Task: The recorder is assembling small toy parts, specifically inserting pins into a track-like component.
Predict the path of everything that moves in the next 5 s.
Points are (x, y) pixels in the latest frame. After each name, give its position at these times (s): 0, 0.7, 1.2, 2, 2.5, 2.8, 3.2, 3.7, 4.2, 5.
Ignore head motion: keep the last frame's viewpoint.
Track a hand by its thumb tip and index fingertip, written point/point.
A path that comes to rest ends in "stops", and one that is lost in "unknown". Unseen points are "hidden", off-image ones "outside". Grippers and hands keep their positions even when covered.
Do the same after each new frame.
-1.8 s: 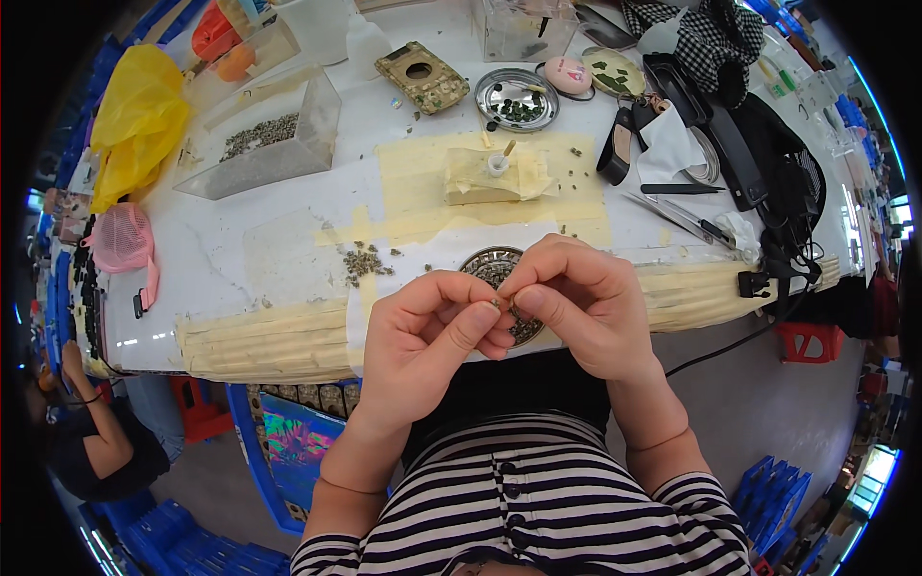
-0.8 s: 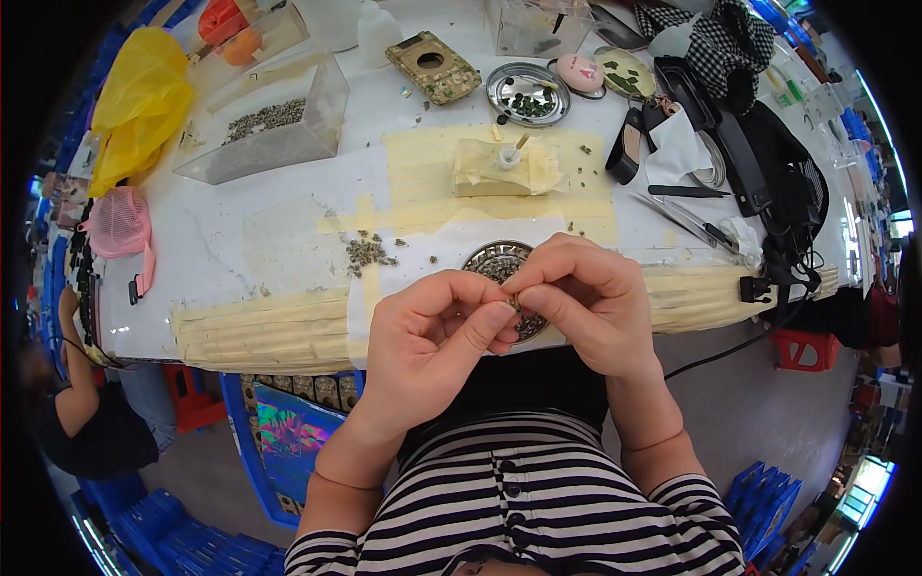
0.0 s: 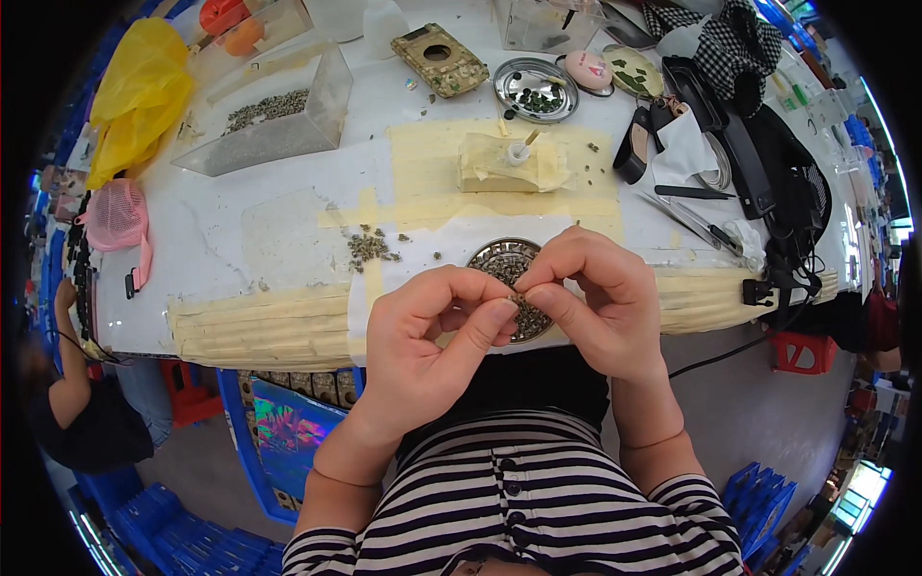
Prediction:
left hand: (504, 307)/(505, 300) (506, 314)/(513, 308) (504, 312)/(514, 303) (495, 300)/(508, 289) (499, 296)/(510, 282) (490, 289)/(501, 280) (491, 301)/(501, 280) stops
right hand: (528, 293)/(528, 281) (521, 299)/(524, 290) (519, 297)/(526, 288) (522, 294)/(512, 274) (523, 291)/(514, 275) (516, 290)/(509, 270) stops

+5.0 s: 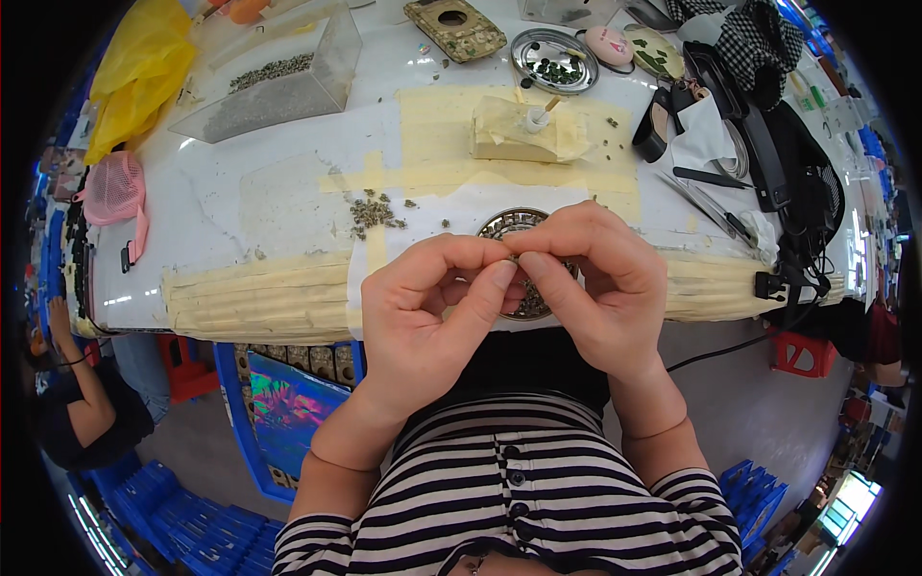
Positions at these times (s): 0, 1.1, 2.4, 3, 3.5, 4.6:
small olive toy track segment: (514, 258) (514, 259) (523, 288) (531, 303) (535, 306) (523, 256)
left hand: (501, 276)/(508, 256) (501, 274)/(506, 257) (507, 303)/(503, 295) (513, 312)/(511, 306) (515, 308)/(512, 304) (502, 262)/(511, 247)
right hand: (529, 261)/(518, 243) (532, 265)/(535, 245) (539, 291)/(546, 279) (542, 314)/(553, 299) (542, 310)/(553, 295) (647, 223)/(652, 219)

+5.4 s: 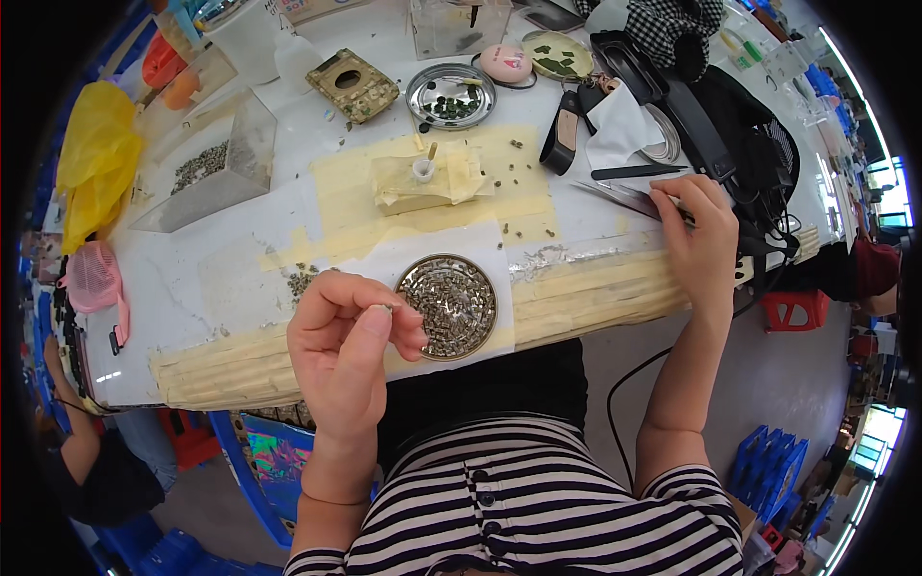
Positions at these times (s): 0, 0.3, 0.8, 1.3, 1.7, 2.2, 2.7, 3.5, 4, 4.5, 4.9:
small olive toy track segment: (386, 307) (379, 297) (398, 291) (413, 302) (416, 305) (417, 309) (416, 308) (419, 314) stops
slim metal tool with dark grip: (660, 203) (639, 200) (541, 289) (431, 318) (430, 320) hidden hidden hidden hidden hidden hidden
left hand: (374, 307)/(379, 300) (363, 299)/(371, 297) (386, 299)/(389, 294) (407, 318)/(402, 308) (411, 323)/(404, 310) (411, 326)/(406, 311) (412, 326)/(406, 312) (417, 322)/(401, 318) (392, 319)/(405, 313) stops
right hand: (661, 194)/(663, 186) (659, 205)/(663, 197) (527, 295)/(515, 256) (464, 326)/(405, 270) (463, 329)/(402, 277) (466, 331)/(403, 283) (466, 333)/(405, 282) (464, 333)/(401, 285) (465, 331)/(398, 278) stops

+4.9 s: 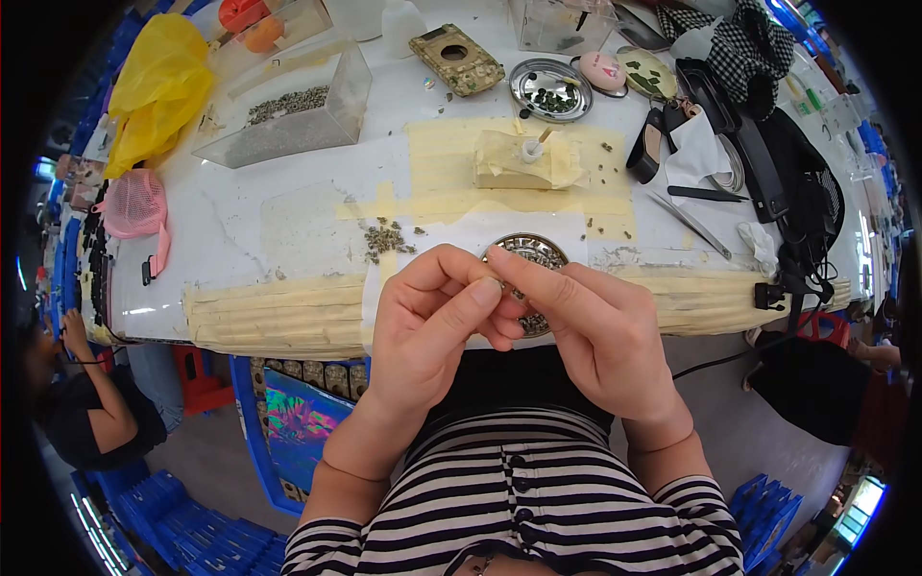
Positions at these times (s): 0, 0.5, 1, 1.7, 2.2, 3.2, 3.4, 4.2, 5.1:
slim metal tool with dark grip: hidden (525, 297) (568, 305) (556, 319) hidden hidden hidden hidden hidden
left hand: (478, 283)/(493, 287) (481, 282)/(492, 288) (497, 293)/(513, 291) (505, 298)/(513, 283) (492, 291)/(497, 283) (497, 293)/(498, 284) (492, 287)/(495, 286) (497, 295)/(490, 281) (491, 288)/(486, 284)
right hand: (548, 314)/(498, 248) (549, 304)/(509, 246) (540, 294)/(536, 276) (528, 295)/(524, 268) (551, 315)/(511, 259) (555, 315)/(512, 260) (553, 315)/(515, 259) (545, 314)/(507, 256) (545, 309)/(509, 254)

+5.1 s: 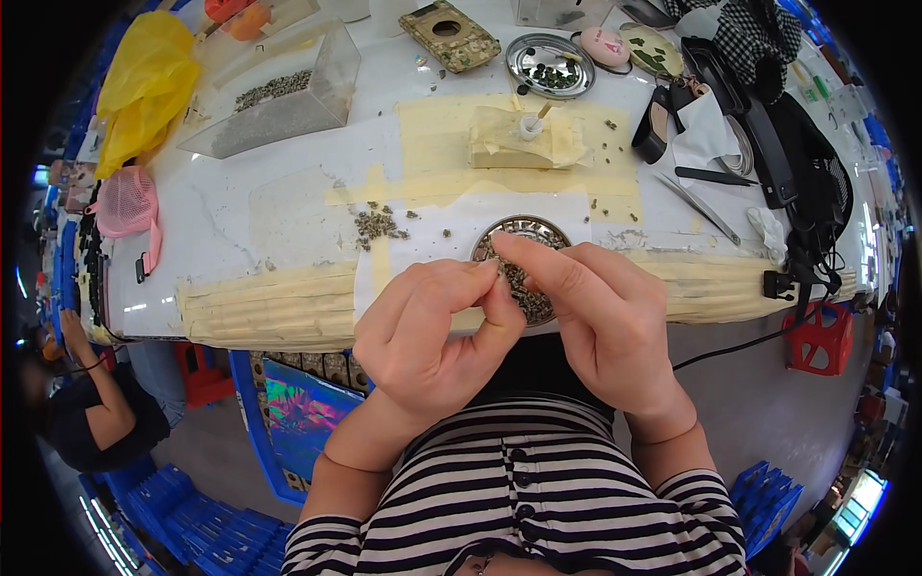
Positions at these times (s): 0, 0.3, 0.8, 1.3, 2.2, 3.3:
right hand: (546, 296)/(507, 238) (541, 297)/(503, 237) (550, 281)/(502, 240) (549, 283)/(505, 245) (546, 283)/(505, 247) (558, 278)/(510, 240)

